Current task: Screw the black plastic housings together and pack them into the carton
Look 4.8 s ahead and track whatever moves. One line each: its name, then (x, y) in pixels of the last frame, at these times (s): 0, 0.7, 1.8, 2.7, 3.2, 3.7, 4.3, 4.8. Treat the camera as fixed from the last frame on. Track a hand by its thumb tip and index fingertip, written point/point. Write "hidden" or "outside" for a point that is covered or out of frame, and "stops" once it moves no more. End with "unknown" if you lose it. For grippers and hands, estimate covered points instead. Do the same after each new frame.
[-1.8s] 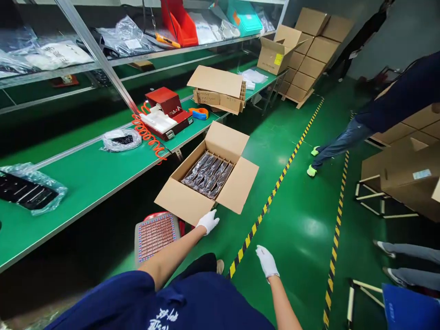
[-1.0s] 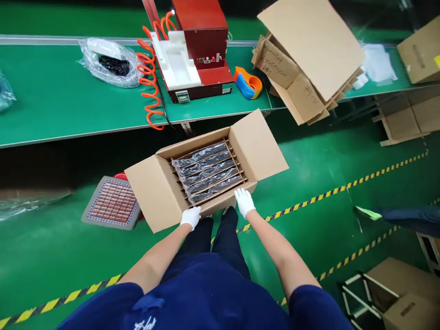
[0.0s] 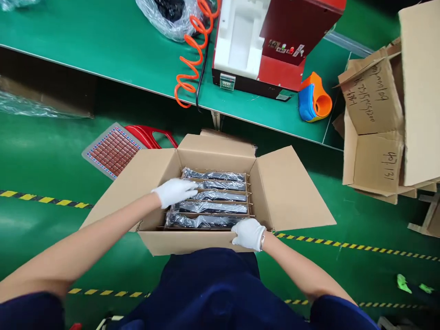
right hand: (232, 244)/(236, 237) (239, 183)/(241, 180) (234, 186)/(238, 187) (240, 205)/(236, 197) (233, 205)/(231, 204) (233, 202)/(231, 203) (239, 194)/(235, 195) (235, 186)/(238, 186)

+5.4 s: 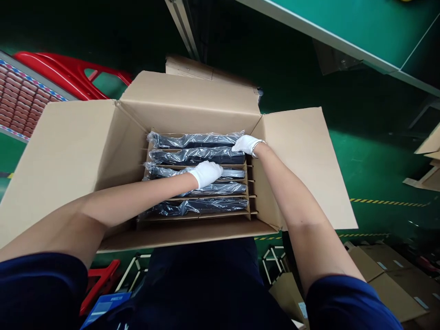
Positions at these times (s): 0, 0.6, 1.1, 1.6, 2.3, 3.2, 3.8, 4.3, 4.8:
bagged black plastic housing: (195, 172) (196, 169) (195, 168) (194, 170) (191, 187) (191, 186) (191, 182) (191, 182) hidden
bagged black plastic housing: (195, 190) (195, 190) (195, 190) (195, 190) (191, 204) (191, 205) (195, 201) (194, 197) (195, 197)
left hand: (216, 173)/(217, 173) (216, 173)/(219, 168) (216, 171)/(220, 165) (217, 175)/(218, 167) (214, 209)/(220, 207) (214, 210)/(218, 202) (217, 204)/(214, 195) (219, 207)/(224, 188) (221, 199)/(221, 193)
right hand: (233, 149)/(236, 148) (232, 150)/(236, 150) (237, 168)/(238, 170) (234, 195)/(237, 190) (235, 183)/(237, 177) (235, 183)/(236, 177) (234, 182)/(237, 177) (234, 183)/(237, 177) (234, 181)/(240, 178)

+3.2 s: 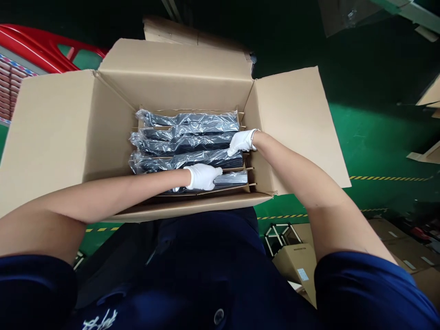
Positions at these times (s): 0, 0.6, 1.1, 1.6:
bagged black plastic housing: (189, 182) (192, 177) stops
left hand: (212, 184)/(216, 177) (213, 176)/(210, 169) (216, 180)/(220, 163) (217, 171)/(217, 168)

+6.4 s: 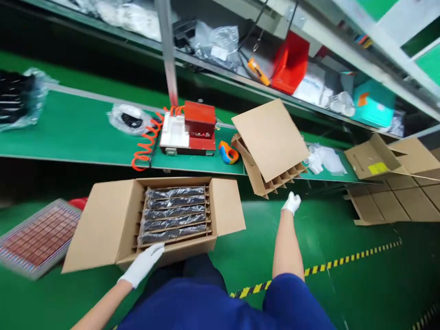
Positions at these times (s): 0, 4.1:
slotted cardboard divider: (269, 170) (292, 164)
left hand: (172, 240)/(173, 236) (269, 145)/(264, 145)
right hand: (290, 188)/(286, 189) (311, 179)/(309, 175)

